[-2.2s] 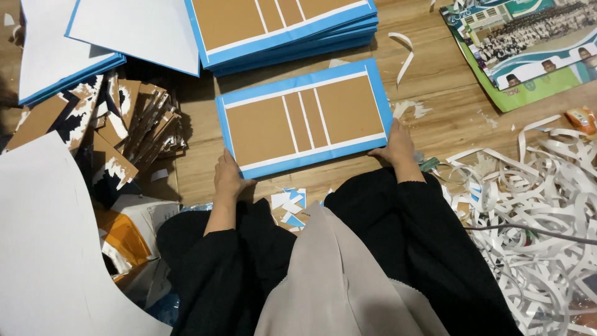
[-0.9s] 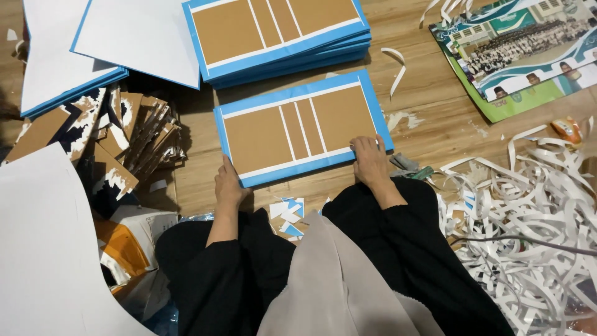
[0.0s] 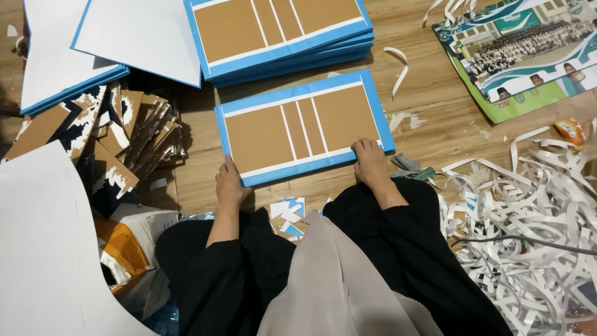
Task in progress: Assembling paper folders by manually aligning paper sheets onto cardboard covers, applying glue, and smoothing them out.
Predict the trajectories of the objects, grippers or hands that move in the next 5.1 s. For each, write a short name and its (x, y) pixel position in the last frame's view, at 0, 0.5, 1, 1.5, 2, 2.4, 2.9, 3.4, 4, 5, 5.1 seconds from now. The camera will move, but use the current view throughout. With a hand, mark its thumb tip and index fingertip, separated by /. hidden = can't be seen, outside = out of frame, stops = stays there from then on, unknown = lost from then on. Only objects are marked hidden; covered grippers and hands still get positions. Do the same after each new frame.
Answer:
white-lined folder with blue border: (141, 35) (141, 35) (141, 35) (146, 27) (139, 23) (52, 20) (84, 41) stops
left hand: (252, 192)/(227, 157) (252, 191)/(226, 157) (254, 162)/(216, 146) (163, 50)/(165, 59) (97, 11)/(81, 12) (59, 35)/(56, 39) (141, 73)/(113, 77) (234, 165)/(220, 163) (241, 171)/(228, 171) (250, 192)/(228, 168) (249, 191)/(228, 168)
right hand: (359, 162)/(353, 149) (359, 161)/(353, 148) (336, 170)/(332, 155) (304, 194)/(307, 193) (300, 188)/(303, 188) (300, 186)/(303, 186) (301, 192)/(305, 191) (327, 176)/(325, 165) (376, 154)/(389, 141) (378, 158)/(396, 142) (379, 160)/(396, 145)

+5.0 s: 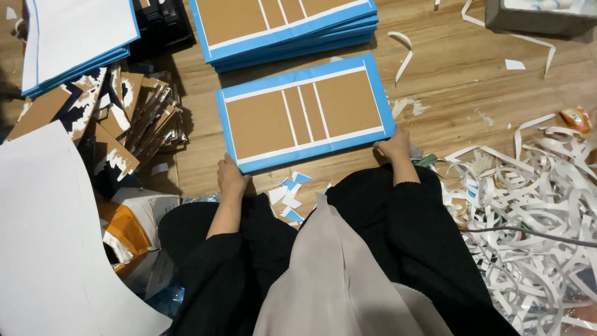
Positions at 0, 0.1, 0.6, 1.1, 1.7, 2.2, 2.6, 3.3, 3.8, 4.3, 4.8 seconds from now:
curved white paper strip: (409, 54) (409, 54) (409, 54) (409, 54) (409, 54) (409, 54) (409, 54) (409, 54) (409, 54) (409, 54) (400, 35)
small blue and white paper scraps: (290, 194) (290, 194) (290, 194) (290, 194) (290, 194) (290, 194) (290, 194) (290, 194) (290, 194) (281, 214) (283, 210)
left hand: (248, 179)/(226, 155) (248, 178)/(226, 155) (249, 175)/(226, 154) (251, 177)/(225, 153) (246, 169)/(223, 153) (247, 172)/(229, 161) (247, 188)/(227, 181) (238, 185)/(231, 184) (236, 146)/(223, 147) (236, 137)/(222, 137) (241, 138)/(223, 133)
right hand: (375, 144)/(393, 129) (376, 146)/(393, 131) (379, 147)/(395, 135) (389, 145)/(396, 133) (385, 142)/(395, 130) (378, 144)/(398, 126) (376, 150)/(382, 145) (370, 166)/(374, 164) (380, 129)/(382, 119) (279, 212)/(271, 199) (382, 53)/(388, 32)

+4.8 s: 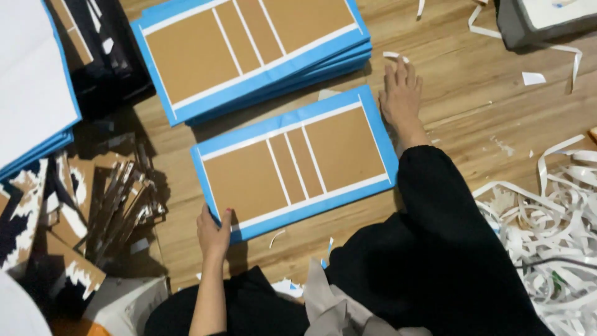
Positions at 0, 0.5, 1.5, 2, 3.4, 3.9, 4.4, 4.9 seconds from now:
grey rag with green cutter: (431, 208) (431, 208) (431, 208) (431, 208) (411, 188) (491, 199) (563, 218) (457, 154)
curved white paper strip: (399, 59) (501, 51) hidden hidden hidden hidden hidden hidden
heap of white paper strips: (550, 247) (550, 247) (558, 290) (575, 327) outside stops
left hand: (228, 212)/(206, 205) (222, 203)/(202, 201) (226, 222)/(207, 209) (231, 231)/(212, 217) (238, 235)/(210, 221) stops
right hand: (381, 92)/(387, 68) (468, 73)/(500, 63) (522, 248)/(552, 253) (524, 243)/(527, 233) (408, 198)/(430, 178) (504, 205)/(518, 194) (589, 219)/outside (474, 153)/(478, 154)

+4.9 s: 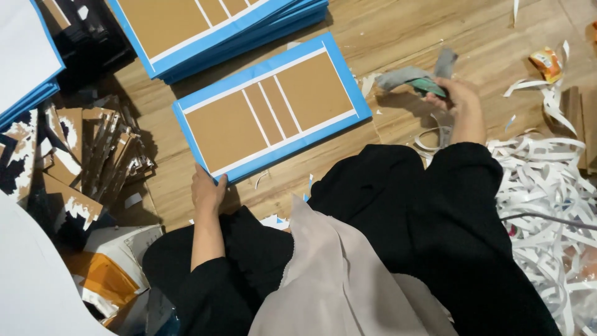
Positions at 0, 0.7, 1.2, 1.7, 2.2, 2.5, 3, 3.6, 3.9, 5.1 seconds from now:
grey rag with green cutter: (422, 81) (389, 89) (389, 89) (376, 84) (420, 93) (441, 113) stops
heap of white paper strips: (546, 210) (538, 215) (519, 204) (523, 207) stops
left hand: (224, 177)/(197, 167) (223, 177)/(195, 167) (221, 181)/(193, 167) (230, 184)/(195, 166) (230, 182)/(195, 165) (232, 179)/(198, 168) (204, 166)/(195, 173) (211, 165)/(203, 173) (214, 168)/(197, 167) (220, 168)/(194, 168)
right hand: (439, 81)/(444, 84) (430, 152)/(440, 142) (503, 156)/(498, 153) (379, 100)/(393, 74) (427, 114)/(433, 102) (381, 93)/(391, 86) (351, 109)/(365, 103) (346, 108)/(364, 98) (346, 108)/(364, 99) (341, 112)/(360, 102)

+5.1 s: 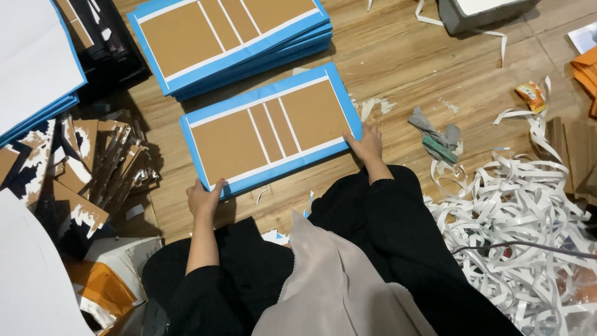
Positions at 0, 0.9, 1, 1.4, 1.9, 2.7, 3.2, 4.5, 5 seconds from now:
blue-edged brown cardboard folder cover: (273, 130) (274, 128) (273, 128) (274, 128) (273, 129) (273, 129) (272, 130) (278, 132) (286, 131)
left hand: (225, 182)/(200, 180) (224, 183)/(200, 180) (225, 183)/(200, 181) (222, 182)/(198, 179) (224, 183)/(199, 179) (224, 184)/(198, 180) (224, 184)/(198, 180) (211, 186)/(203, 176) (204, 180)/(193, 172)
right hand: (343, 133)/(362, 125) (343, 133)/(363, 123) (342, 133)/(362, 122) (340, 134)/(363, 118) (339, 135)/(362, 117) (339, 137)/(362, 117) (340, 137)/(362, 118) (361, 128)/(370, 118) (372, 124)/(380, 115)

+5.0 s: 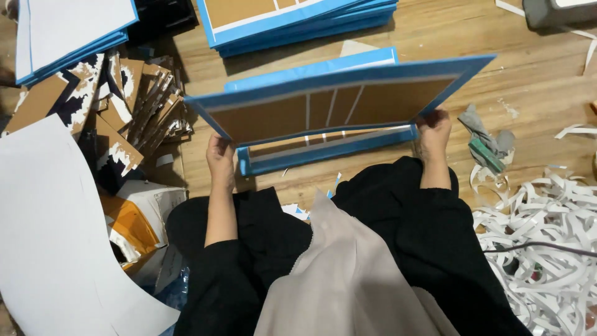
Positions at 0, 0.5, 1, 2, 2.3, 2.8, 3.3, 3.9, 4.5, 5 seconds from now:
blue-edged brown cardboard folder cover: (326, 106) (327, 117) (342, 107) (335, 107) (335, 108) (334, 104) (333, 101) (341, 103) (337, 96) (324, 113)
left hand: (236, 141)/(228, 131) (236, 142)/(221, 130) (274, 111)/(262, 95) (311, 93)/(317, 91) (318, 88)/(317, 90) (311, 103)/(313, 88) (307, 92)/(312, 90) (316, 88)/(312, 88) (250, 130)/(240, 120) (248, 142)/(231, 133)
right hand: (414, 116)/(426, 108) (418, 108)/(433, 107) (363, 95)/(376, 76) (357, 93)/(349, 89) (357, 87)/(349, 89) (353, 90)/(349, 84) (358, 89)/(351, 90) (383, 84)/(387, 81) (410, 106)/(432, 93) (394, 109)/(410, 103)

